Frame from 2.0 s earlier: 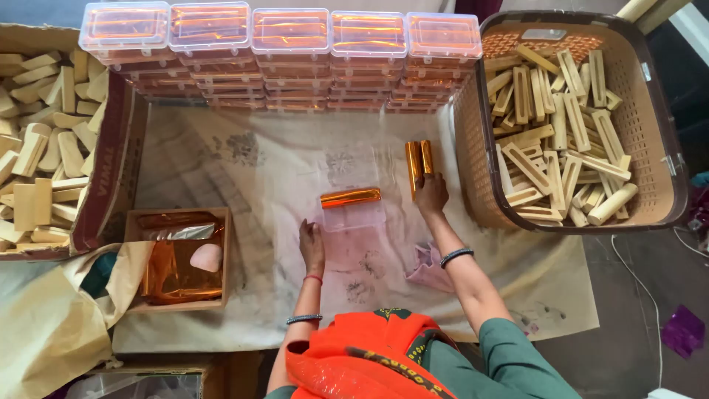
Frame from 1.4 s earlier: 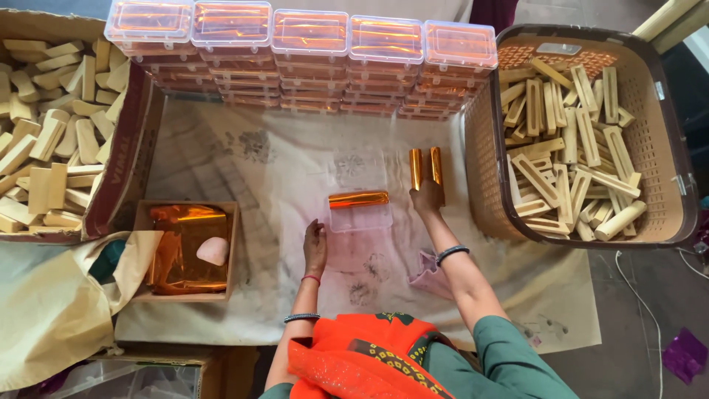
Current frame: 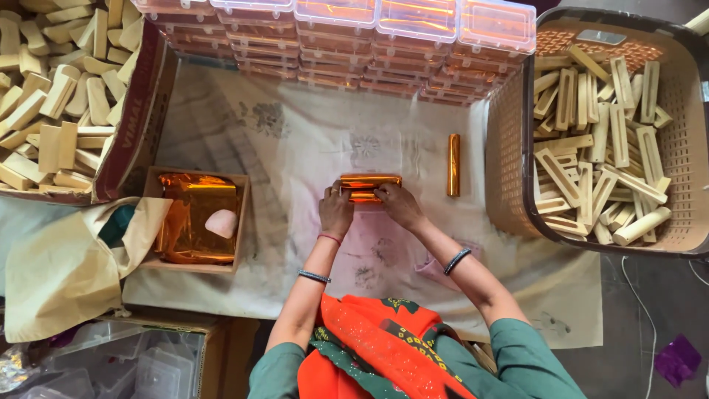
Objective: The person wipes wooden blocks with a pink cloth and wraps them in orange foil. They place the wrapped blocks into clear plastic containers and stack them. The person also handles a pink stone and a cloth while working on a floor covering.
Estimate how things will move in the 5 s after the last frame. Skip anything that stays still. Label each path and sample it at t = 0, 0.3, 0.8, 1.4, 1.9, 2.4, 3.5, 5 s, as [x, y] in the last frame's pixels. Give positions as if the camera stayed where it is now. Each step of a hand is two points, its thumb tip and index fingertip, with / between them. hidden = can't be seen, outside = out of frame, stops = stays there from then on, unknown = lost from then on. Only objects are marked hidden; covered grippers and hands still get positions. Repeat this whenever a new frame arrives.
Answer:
orange foil-wrapped block: [453, 165] [453, 165] [453, 165] [453, 165] [457, 162] [449, 173] [365, 227] [377, 211]
left hand: [349, 200]/[350, 190] [351, 199]/[350, 188] [353, 203]/[346, 186] [350, 200]/[350, 186] [347, 203]/[349, 192] [342, 204]/[337, 190] [372, 218]/[377, 219] [352, 210]/[348, 198]
right hand: [385, 203]/[375, 191] [395, 200]/[399, 181] [395, 198]/[395, 186] [394, 198]/[399, 190] [452, 174]/[461, 172] [446, 180]/[448, 175] [381, 239]/[378, 219] [401, 214]/[403, 198]

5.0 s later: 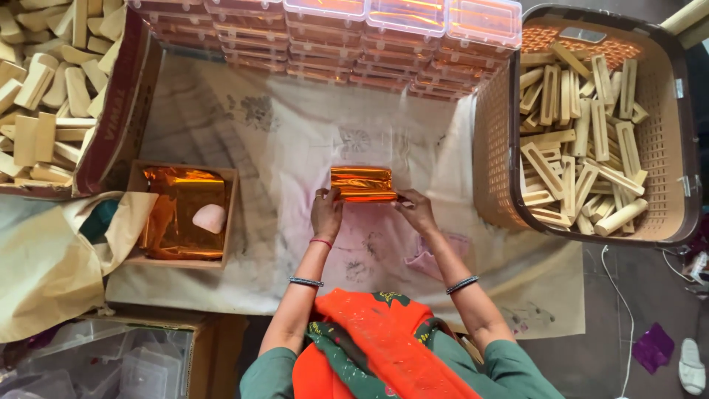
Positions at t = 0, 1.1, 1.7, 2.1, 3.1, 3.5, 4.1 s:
left hand: [342, 200]/[339, 188] [339, 198]/[338, 187] [343, 200]/[341, 189] [343, 198]/[340, 191] [344, 198]/[334, 198] [357, 191]/[345, 168] [355, 188]/[341, 164]
right hand: [391, 204]/[393, 188] [389, 199]/[392, 197] [390, 207]/[387, 195] [385, 206]/[384, 199] [377, 203]/[369, 198] [381, 197]/[389, 174] [385, 195]/[393, 174]

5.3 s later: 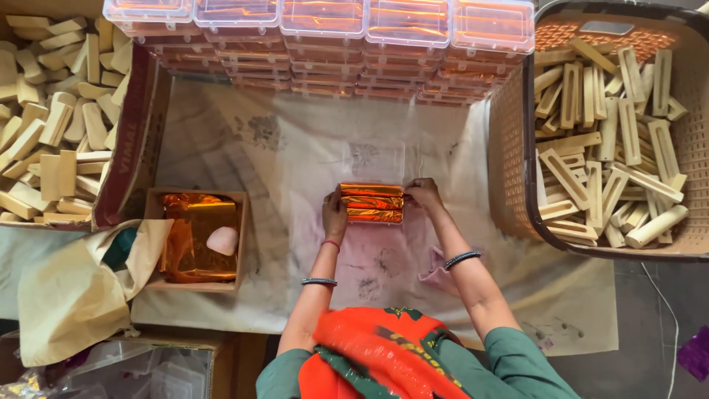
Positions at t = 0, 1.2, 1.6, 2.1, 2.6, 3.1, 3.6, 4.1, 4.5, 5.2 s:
clear plastic container with lid: [371, 204] [374, 207] [373, 202] [375, 198] [372, 202] [366, 208] [372, 211] [372, 211] [369, 217] [336, 154]
orange foil-wrapped block: [371, 203] [374, 207] [373, 201] [375, 198] [372, 202] [366, 207] [373, 211] [372, 210] [369, 215] [335, 154]
orange foil-wrapped block: [372, 216] [373, 220] [370, 214] [374, 208] [371, 212] [366, 216] [372, 220] [373, 220] [369, 224] [339, 167]
orange foil-wrapped block: [371, 191] [374, 195] [374, 188] [376, 186] [371, 188] [365, 194] [371, 197] [373, 197] [372, 204] [340, 139]
left hand: [343, 199]/[340, 183] [350, 194]/[341, 182] [335, 181]/[343, 179] [348, 194]/[345, 188] [344, 207]/[344, 198] [340, 212]/[335, 199] [345, 221]/[344, 207] [345, 220]/[346, 207] [338, 215]/[341, 208] [300, 227]/[290, 210]
right hand: [402, 187]/[403, 188] [396, 200]/[408, 175] [423, 149]/[418, 151] [397, 210]/[406, 195] [397, 212]/[401, 196] [391, 214]/[394, 199] [396, 217]/[399, 203] [399, 219]/[400, 207] [396, 226]/[395, 222] [371, 167]/[371, 163]

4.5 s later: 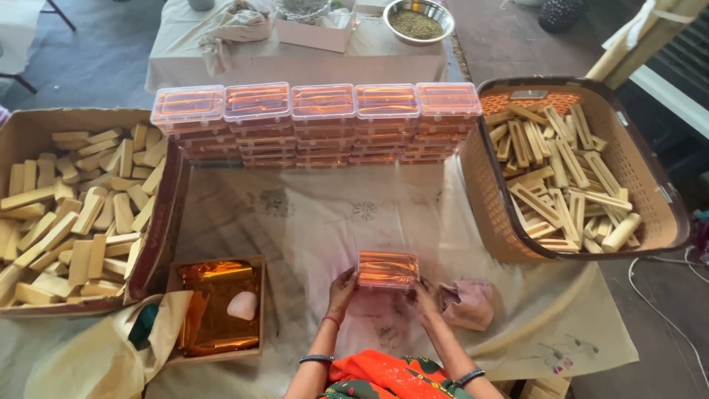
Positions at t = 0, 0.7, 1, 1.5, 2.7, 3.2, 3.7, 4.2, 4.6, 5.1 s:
clear plastic container with lid: [388, 269] [355, 212] [366, 255] [369, 273] [364, 272] [305, 136] [211, 71] [191, 78] stops
orange foil-wrapped block: [388, 267] [356, 213] [366, 254] [369, 272] [364, 269] hidden hidden hidden hidden hidden
orange foil-wrapped block: [388, 278] [357, 225] [366, 265] [370, 283] [364, 280] hidden hidden hidden hidden hidden
orange foil-wrapped block: [388, 258] [355, 201] [365, 244] [368, 262] [363, 259] hidden hidden hidden hidden hidden
left hand: [358, 271]/[359, 266] [324, 286]/[313, 272] [324, 267]/[328, 261] [348, 276]/[351, 279] [329, 273]/[337, 274] [306, 282]/[290, 271] [266, 331]/[249, 318] [316, 330]/[297, 315] [328, 317]/[311, 300] [322, 294]/[305, 275]
right hand: [414, 276]/[411, 274] [386, 221]/[384, 218] [393, 259]/[392, 256] [390, 282]/[392, 277] [391, 281]/[388, 285] [345, 146]/[343, 152] [244, 79]/[247, 86] [220, 82]/[228, 90] stops

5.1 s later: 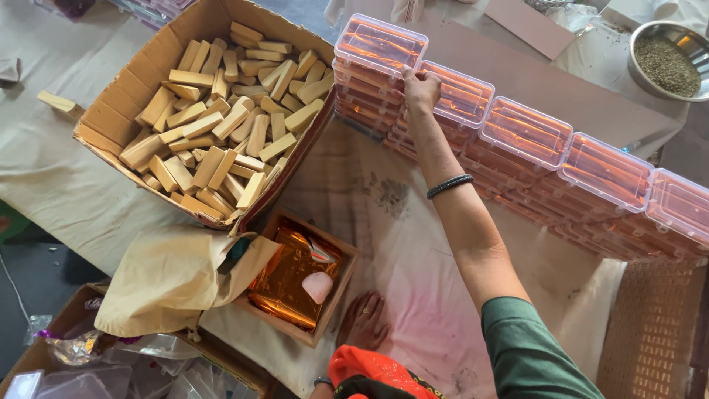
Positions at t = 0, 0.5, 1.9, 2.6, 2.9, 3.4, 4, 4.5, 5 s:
slotted wooden block: hidden hidden hidden hidden hidden [673, 372] [673, 372] [671, 365] outside
left hand: [388, 326]/[381, 297] [386, 323]/[381, 295] [441, 352]/[445, 355] [442, 346]/[446, 348] [446, 349]/[450, 353] [445, 351]/[445, 361] [441, 357]/[442, 370] [441, 353]/[442, 364] [445, 358]/[448, 369]
right hand: [405, 66]/[408, 75] [417, 164]/[415, 166] outside outside [681, 379]/[690, 337] outside [699, 317]/outside [691, 398]/[689, 380] outside

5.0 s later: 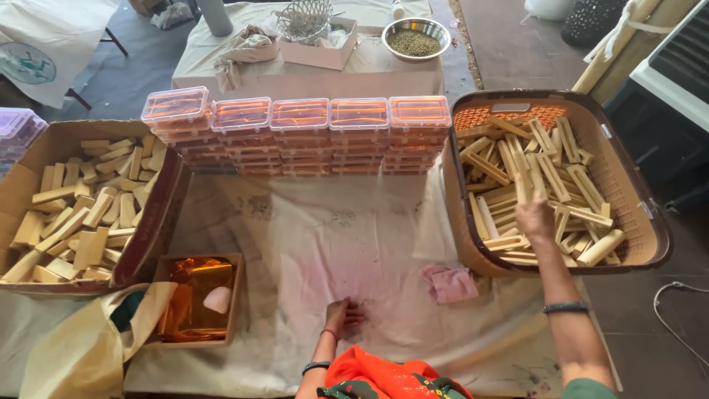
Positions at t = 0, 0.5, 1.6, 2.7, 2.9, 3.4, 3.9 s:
pink cloth: [450, 284] [450, 284] [371, 250] [337, 279] [329, 264] [331, 252] [333, 267]
slotted wooden block: [523, 177] [360, 282] [339, 269] [333, 260] [341, 259] [336, 258] [333, 273]
slotted wooden block: [510, 165] [343, 268] [338, 240] stops
left hand: [346, 296]/[356, 305] [333, 271]/[358, 266] [329, 260]/[344, 256] [322, 254]/[336, 256] [336, 262]/[343, 255] [328, 253]/[338, 249] [329, 261]/[338, 256]
right hand: [515, 206]/[525, 200] [362, 274]/[353, 283] [375, 265]/[379, 249] [354, 287]/[350, 273] [336, 281]/[334, 265] [339, 269]/[341, 246] [337, 278]/[326, 266]

